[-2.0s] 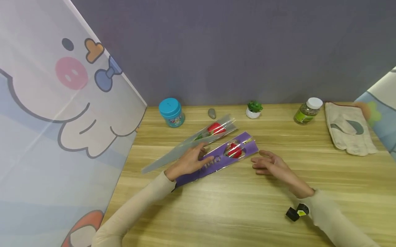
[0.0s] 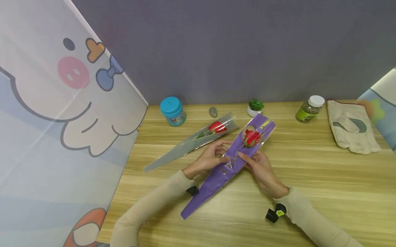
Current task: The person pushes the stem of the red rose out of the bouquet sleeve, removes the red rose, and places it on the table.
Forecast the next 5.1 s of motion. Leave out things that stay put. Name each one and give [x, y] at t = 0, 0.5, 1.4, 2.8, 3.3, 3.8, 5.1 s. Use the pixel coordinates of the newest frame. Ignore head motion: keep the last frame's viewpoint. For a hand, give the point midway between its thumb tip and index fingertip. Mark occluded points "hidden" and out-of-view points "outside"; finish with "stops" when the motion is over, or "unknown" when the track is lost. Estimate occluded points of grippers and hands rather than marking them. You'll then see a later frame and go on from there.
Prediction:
purple bouquet sleeve: [232, 163] [240, 152] [267, 127] stops
long-stemmed red rose: [252, 138] [261, 128] [292, 95] [288, 93] [285, 94] [281, 92] [283, 90]
left hand: [233, 153] [233, 158] [234, 174] [236, 176] [236, 177] [237, 176] [244, 176]
right hand: [243, 151] [252, 143] [284, 111] [280, 109] [276, 113] [270, 121] [271, 121]

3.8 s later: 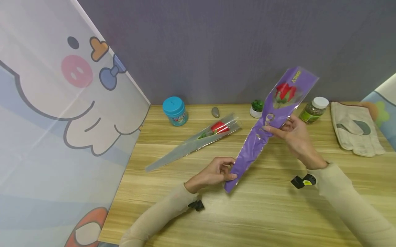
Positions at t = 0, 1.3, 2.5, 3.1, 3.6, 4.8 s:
long-stemmed red rose: [285, 93] [287, 91] [289, 89] [294, 87] [294, 86] [297, 69]
left hand: [239, 177] [247, 177] [244, 177] [244, 173] [243, 172] [247, 164]

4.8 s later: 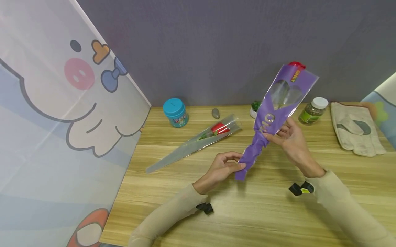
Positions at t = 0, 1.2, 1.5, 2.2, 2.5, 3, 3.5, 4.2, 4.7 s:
purple bouquet sleeve: [269, 121] [264, 125] [268, 122] [275, 123] [276, 120] [269, 126] [266, 127] [267, 133] [268, 131]
long-stemmed red rose: [296, 70] [284, 66] [290, 62] [308, 49] [309, 47] [297, 53] [292, 59] [288, 67] [289, 67]
left hand: [247, 164] [253, 163] [253, 166] [249, 175] [250, 173] [256, 160] [256, 163] [255, 167] [256, 168]
right hand: [271, 124] [266, 129] [267, 127] [282, 119] [282, 119] [275, 123] [274, 124] [281, 120] [281, 122]

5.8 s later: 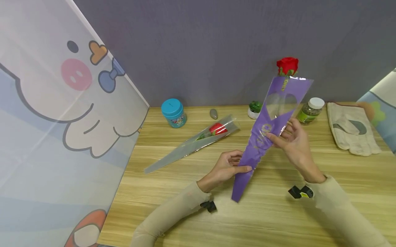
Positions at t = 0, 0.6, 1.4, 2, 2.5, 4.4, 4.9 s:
purple bouquet sleeve: [264, 133] [262, 133] [266, 130] [265, 131] [261, 134] [258, 142] [259, 146]
long-stemmed red rose: [287, 66] [279, 60] [288, 50] [291, 46] [284, 51] [303, 83] [315, 88]
left hand: [253, 166] [254, 163] [254, 167] [248, 165] [255, 152] [249, 163] [248, 164]

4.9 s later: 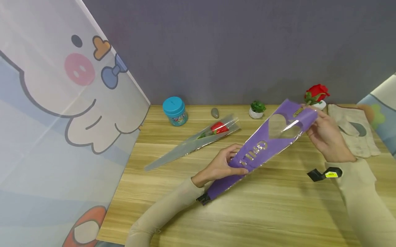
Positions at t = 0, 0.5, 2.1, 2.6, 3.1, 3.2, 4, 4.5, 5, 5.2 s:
purple bouquet sleeve: [261, 145] [255, 144] [236, 149] [236, 151] [237, 153] [237, 152] [231, 153] [231, 157] stops
long-stemmed red rose: [318, 89] [329, 94] [391, 81] [314, 99] [285, 118] [283, 120] [278, 123] stops
left hand: [250, 162] [242, 154] [226, 156] [224, 156] [223, 160] [222, 160] [217, 162] [213, 163] [201, 150] [197, 142]

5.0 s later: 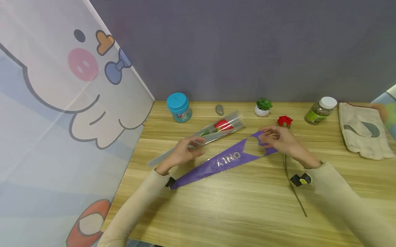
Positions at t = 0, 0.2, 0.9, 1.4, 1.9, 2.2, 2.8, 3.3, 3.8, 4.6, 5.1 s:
red rose in a clear grey sleeve: [201, 137] [201, 137] [202, 137] [203, 136] [207, 136] [214, 137] [234, 142] [246, 150] [251, 154] [260, 143] [272, 125]
left hand: [204, 148] [200, 140] [198, 131] [200, 134] [205, 132] [212, 132] [231, 137] [244, 144] [248, 149] [251, 165] [254, 174]
right hand: [262, 136] [244, 140] [219, 142] [220, 138] [223, 137] [231, 134] [251, 133] [259, 134] [261, 137] [273, 125] [288, 106]

